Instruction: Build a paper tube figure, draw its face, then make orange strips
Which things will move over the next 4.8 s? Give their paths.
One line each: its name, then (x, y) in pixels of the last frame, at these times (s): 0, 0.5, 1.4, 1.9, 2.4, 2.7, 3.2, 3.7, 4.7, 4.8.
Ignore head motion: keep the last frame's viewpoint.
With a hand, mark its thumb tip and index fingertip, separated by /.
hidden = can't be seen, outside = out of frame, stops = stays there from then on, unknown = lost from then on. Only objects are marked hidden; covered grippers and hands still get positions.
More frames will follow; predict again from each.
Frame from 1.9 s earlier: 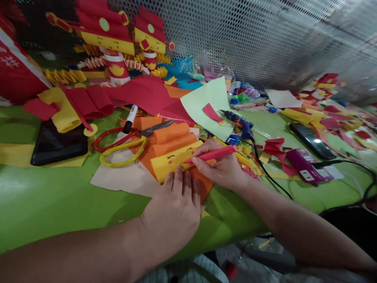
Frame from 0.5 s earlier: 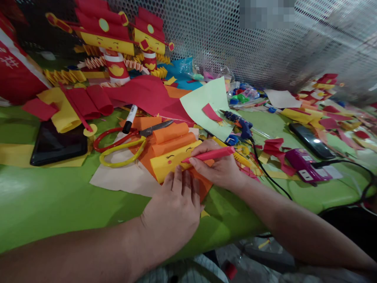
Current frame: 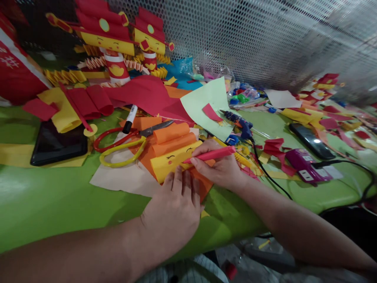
red marker pen: (211, 155) (219, 152) (211, 156) (213, 154) (215, 153) (216, 152) (216, 152) (214, 154) (215, 153) (222, 150)
right hand: (192, 159)/(193, 161) (196, 157)/(198, 159) (192, 160)/(193, 162) (194, 159)/(196, 162) (196, 157)/(197, 161) (197, 155)/(198, 159) (197, 155)/(198, 158) (194, 159)/(195, 161) (195, 158)/(196, 160) (197, 154)/(201, 156)

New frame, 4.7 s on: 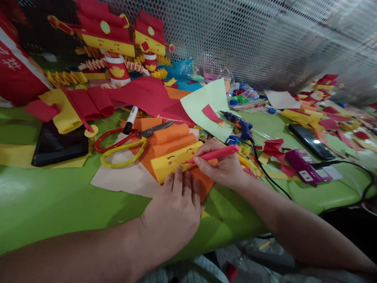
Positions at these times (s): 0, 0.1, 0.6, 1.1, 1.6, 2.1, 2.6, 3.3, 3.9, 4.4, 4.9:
red marker pen: (215, 154) (222, 151) (248, 136) (247, 158) (221, 164) (216, 165) (156, 121) (149, 123) (141, 124) stops
yellow and orange paper tube figure head: (173, 150) (173, 150) (180, 147) (180, 147) (180, 147) (180, 147) (176, 148) (197, 107) (195, 115) (191, 115) (191, 117)
left hand: (201, 201)/(194, 182) (201, 200)/(194, 181) (212, 201)/(188, 206) (181, 167)/(174, 173) (184, 170)/(176, 171) (181, 169)/(173, 167) (144, 131)/(129, 129) (136, 108)/(138, 120) (170, 136)/(167, 135) (174, 136)/(177, 133) (177, 141)/(178, 130)
right hand: (195, 159)/(196, 161) (198, 155)/(201, 157) (227, 133)/(228, 135) (220, 158)/(219, 154) (203, 175)/(207, 170) (199, 181)/(199, 170) (200, 138)/(204, 144) (229, 132)/(224, 135) (214, 136)/(210, 132) (216, 134)/(209, 135) (219, 134)/(218, 140)

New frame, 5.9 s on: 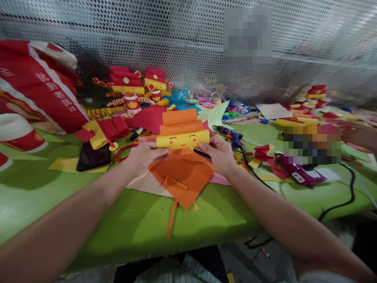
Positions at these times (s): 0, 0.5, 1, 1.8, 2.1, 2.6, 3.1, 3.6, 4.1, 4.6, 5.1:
yellow and orange paper tube figure head: (182, 130) (184, 131) (184, 133) (182, 131) (183, 131) (183, 130) (182, 130) (182, 130) (154, 103) (121, 86) (94, 73)
left hand: (172, 151)/(171, 151) (170, 148)/(172, 139) (174, 153)/(174, 149) (175, 152)/(172, 152) (174, 151)/(171, 154) (174, 152)/(172, 153) (173, 151)/(172, 150) (172, 151)/(172, 149) (147, 129)/(148, 127) (123, 114)/(123, 111) (104, 106)/(99, 104)
right hand: (199, 144)/(200, 145) (199, 144)/(201, 144) (200, 143)/(201, 141) (198, 145)/(199, 144) (198, 145)/(200, 145) (198, 145)/(198, 144) (196, 146)/(198, 145) (195, 147)/(197, 147) (198, 145)/(198, 141) (198, 147)/(195, 145) (192, 149)/(188, 151)

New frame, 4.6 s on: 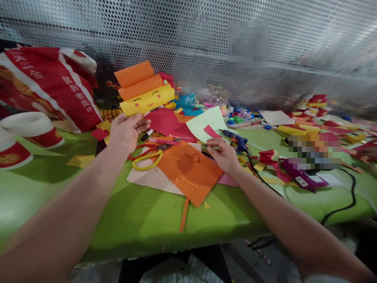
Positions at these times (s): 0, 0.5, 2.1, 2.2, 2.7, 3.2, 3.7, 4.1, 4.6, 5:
yellow and orange paper tube figure head: (142, 90) (120, 77) (137, 118) stops
orange paper sheet: (190, 170) (190, 170) (190, 170) (190, 170) (190, 170) (187, 172) (182, 170) (178, 169) (180, 168) (182, 158)
scissors with red and yellow handles: (154, 152) (154, 152) (154, 152) (154, 152) (151, 152) (149, 151) (138, 150) (131, 146) stops
left hand: (141, 115)/(141, 112) (125, 107)/(122, 105) (141, 129)/(128, 118) (141, 130)/(127, 119) (180, 166)/(184, 168) (175, 162)/(177, 163) (160, 154)/(171, 146) (154, 148)/(163, 139) (153, 147)/(159, 138) (159, 143)/(160, 143)
right hand: (208, 148)/(204, 146) (202, 150)/(198, 151) (187, 167)/(184, 161) (187, 168)/(183, 162) (182, 188)/(182, 178) (184, 184)/(177, 175) (187, 204)/(178, 168) (193, 199)/(179, 178) (197, 199)/(178, 187) (201, 164)/(187, 160)

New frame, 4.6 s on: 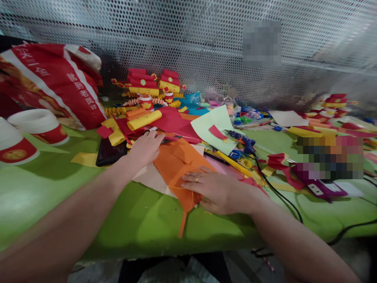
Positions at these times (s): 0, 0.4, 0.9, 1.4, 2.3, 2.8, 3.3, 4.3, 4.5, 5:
orange paper sheet: (183, 169) (185, 159) (217, 140) (203, 142) (188, 150) (191, 149) (181, 156) (179, 159) (179, 155) (179, 155)
scissors with red and yellow handles: (133, 145) (138, 146) (143, 148) stops
left hand: (155, 147)/(162, 138) (161, 143)/(163, 143) (190, 157)/(189, 141) (168, 128)/(166, 138) (170, 136)/(169, 132) (156, 149)/(166, 152) unknown
right hand: (199, 204)/(180, 189) (205, 167)/(190, 161) (229, 135)/(228, 133) (224, 133)/(226, 130) (212, 141)/(211, 136) (213, 156)/(206, 150) (203, 174)/(195, 173) (185, 172)/(176, 165) (182, 174)/(176, 167) (192, 172)/(188, 173)

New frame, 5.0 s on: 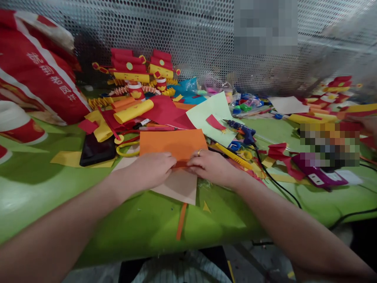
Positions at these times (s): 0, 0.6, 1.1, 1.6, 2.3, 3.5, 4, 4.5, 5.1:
left hand: (170, 167)/(166, 174) (173, 163)/(166, 171) (172, 168)/(164, 175) (172, 165)/(161, 172) (171, 165)/(162, 170) (168, 170)/(159, 174) (169, 169)/(161, 175) (169, 167)/(160, 174) (169, 166)/(159, 172)
right hand: (188, 168)/(184, 169) (187, 163)/(189, 168) (187, 166)/(191, 170) (189, 161)/(194, 167) (189, 162)/(196, 168) (189, 163)/(192, 166) (187, 165)/(193, 170) (186, 163)/(196, 170) (186, 164)/(197, 170)

